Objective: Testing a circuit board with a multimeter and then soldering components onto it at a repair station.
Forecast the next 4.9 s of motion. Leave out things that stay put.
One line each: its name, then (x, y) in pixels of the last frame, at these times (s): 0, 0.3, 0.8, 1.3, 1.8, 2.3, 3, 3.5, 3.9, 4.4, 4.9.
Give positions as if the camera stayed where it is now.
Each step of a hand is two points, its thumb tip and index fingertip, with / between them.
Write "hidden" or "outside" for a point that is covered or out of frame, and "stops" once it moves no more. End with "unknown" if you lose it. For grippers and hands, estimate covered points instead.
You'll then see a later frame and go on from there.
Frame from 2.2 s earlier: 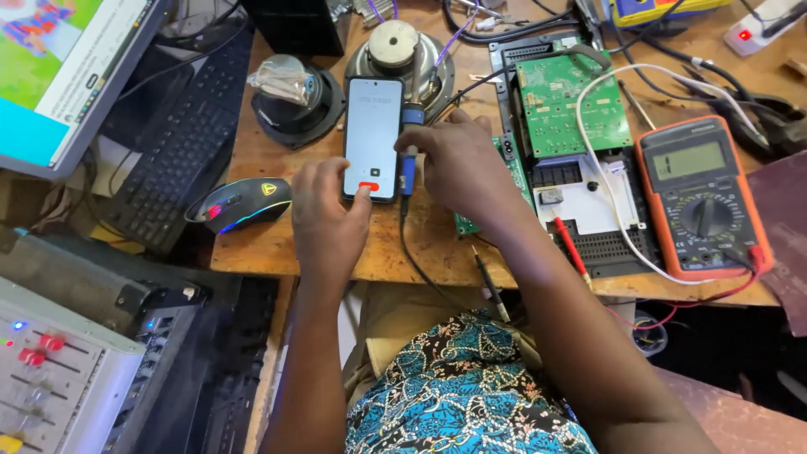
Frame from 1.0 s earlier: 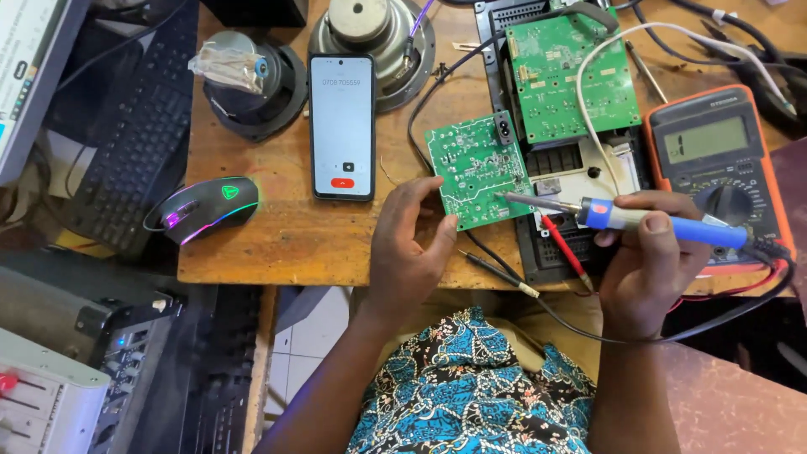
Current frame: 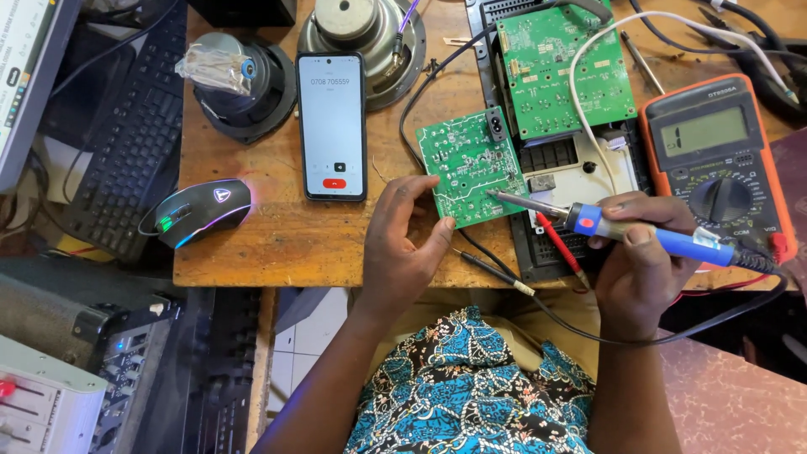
blue soldering iron: (610, 227) (610, 227) (609, 229) (599, 239) (597, 242) (602, 236) (600, 239) (593, 240) (601, 237) stops
right hand: (635, 229)/(618, 217) (632, 230)/(618, 219) (632, 232)/(617, 221) (610, 255)/(600, 242) (598, 262)/(597, 260) (615, 270)/(606, 257) (607, 267)/(599, 266) (594, 271)/(592, 269) (605, 264)/(600, 263) stops

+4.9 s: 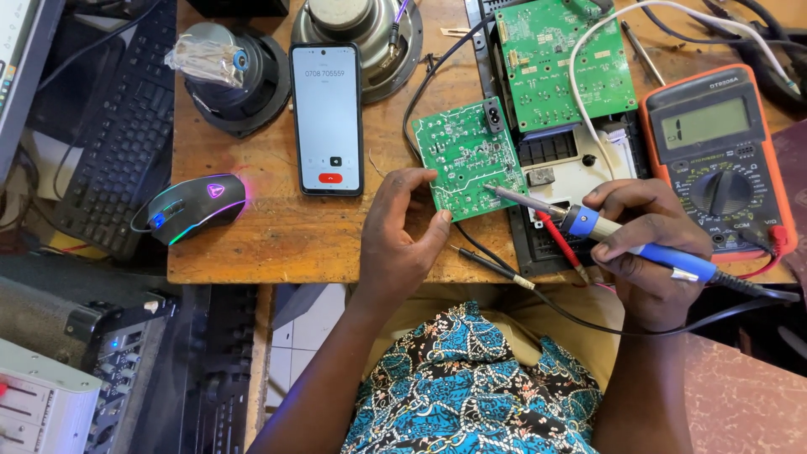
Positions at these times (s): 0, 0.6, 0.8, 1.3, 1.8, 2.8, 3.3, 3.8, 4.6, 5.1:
blue soldering iron: (603, 230) (610, 229) (608, 230) (606, 229) (607, 228) (610, 230) (611, 229) (613, 226) (611, 220) (618, 220)
right hand: (602, 253)/(603, 254) (612, 258)/(612, 254) (606, 257)/(609, 258) (608, 257)/(606, 257) (607, 253)/(608, 252) (602, 251)/(612, 264) (608, 259)/(616, 265) (604, 247)/(620, 255) (606, 234)/(613, 222) (617, 226)/(625, 211)

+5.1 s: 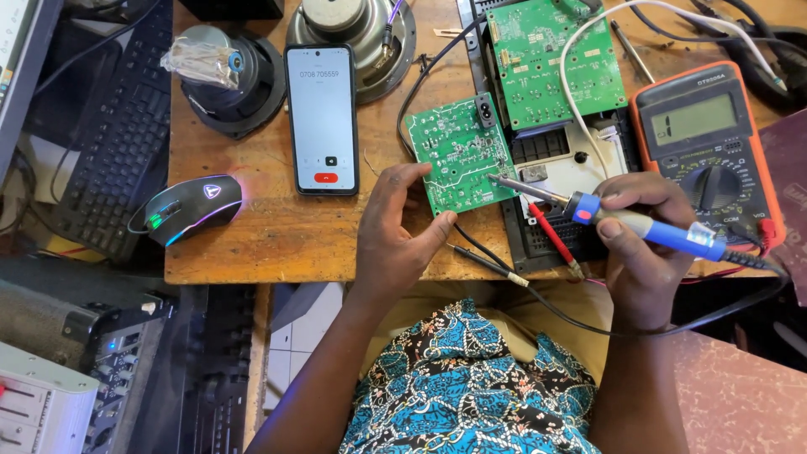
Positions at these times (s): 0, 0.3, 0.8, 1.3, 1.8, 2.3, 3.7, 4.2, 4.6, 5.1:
blue soldering iron: (608, 216) (601, 224) (599, 225) (596, 226) (624, 209) (620, 213) (613, 215) stops
left hand: (450, 212)/(432, 172) (450, 212)/(430, 170) (452, 211)/(431, 171) (455, 209)/(427, 158) (455, 207)/(428, 150) (454, 210)/(437, 170) stops
right hand: (607, 222)/(615, 207) (598, 233)/(607, 223) (594, 237)/(607, 222) (593, 239)/(606, 227) (628, 215)/(638, 197) (623, 214)/(631, 202) (611, 225)/(623, 214) (602, 225)/(616, 214) (594, 234)/(610, 219) (602, 235)/(615, 216)

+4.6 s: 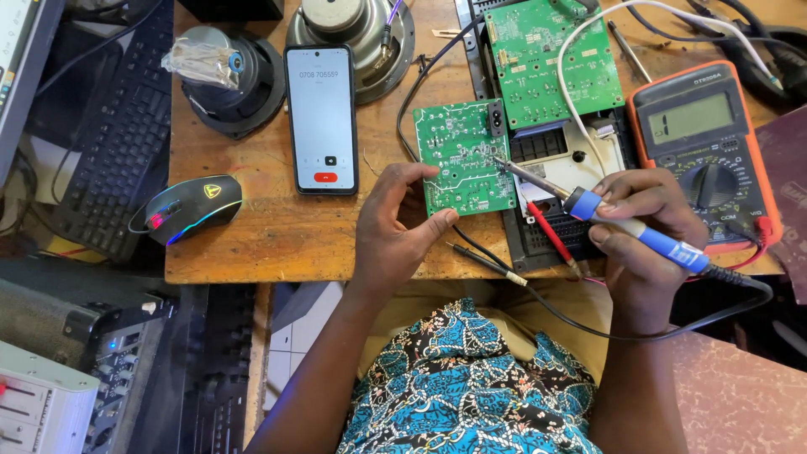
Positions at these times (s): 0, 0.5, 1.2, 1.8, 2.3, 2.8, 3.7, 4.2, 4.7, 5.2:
blue soldering iron: (601, 214) (606, 212) (608, 208) (605, 208) (607, 210) (617, 208) (620, 213) (612, 213) stops
right hand: (593, 232)/(608, 216) (601, 233)/(613, 214) (606, 233)/(618, 209) (602, 232)/(616, 210) (605, 232)/(618, 213) (616, 233)/(630, 209) (622, 234)/(632, 212) (615, 230)/(624, 211) (613, 233)/(623, 211) (610, 236)/(619, 216)

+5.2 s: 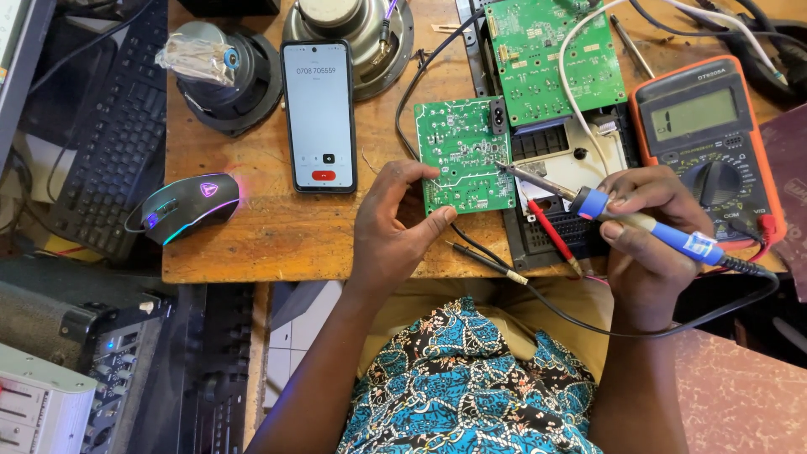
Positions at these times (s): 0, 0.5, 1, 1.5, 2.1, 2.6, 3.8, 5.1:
blue soldering iron: (610, 213) (610, 212) (615, 211) (584, 203) (583, 206) (582, 207) (578, 206) (588, 205)
right hand: (612, 235)/(620, 215) (610, 234)/(621, 214) (619, 227)/(628, 209) (586, 207)/(594, 195) (582, 223)/(590, 206) (581, 222)/(587, 205) (579, 215)/(589, 200) (589, 212)/(598, 199)

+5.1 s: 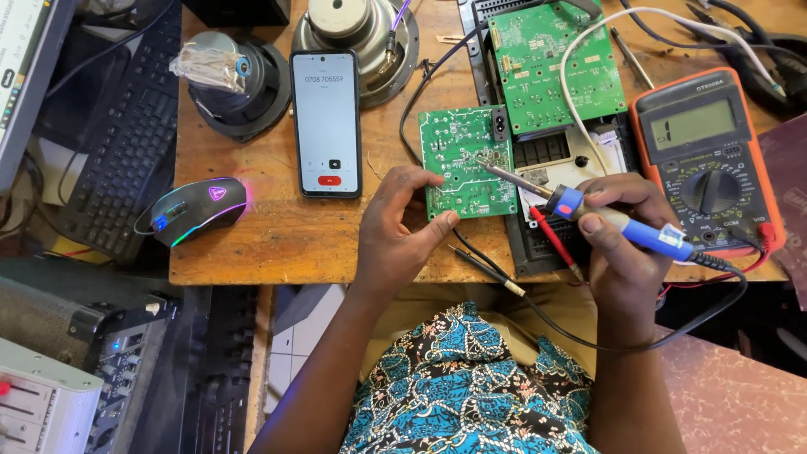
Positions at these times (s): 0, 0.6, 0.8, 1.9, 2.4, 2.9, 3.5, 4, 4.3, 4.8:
blue soldering iron: (588, 211) (576, 212) (574, 212) (566, 217) (588, 208) (579, 212) (577, 213) (581, 210) (604, 205) (589, 207)
right hand: (589, 217)/(598, 205) (576, 216)/(585, 206) (574, 215)/(583, 205) (563, 229)/(575, 218) (590, 219)/(598, 204) (579, 221)/(587, 206) (578, 225)/(587, 208) (583, 218)/(591, 203) (611, 214)/(619, 194) (588, 208)/(601, 189)

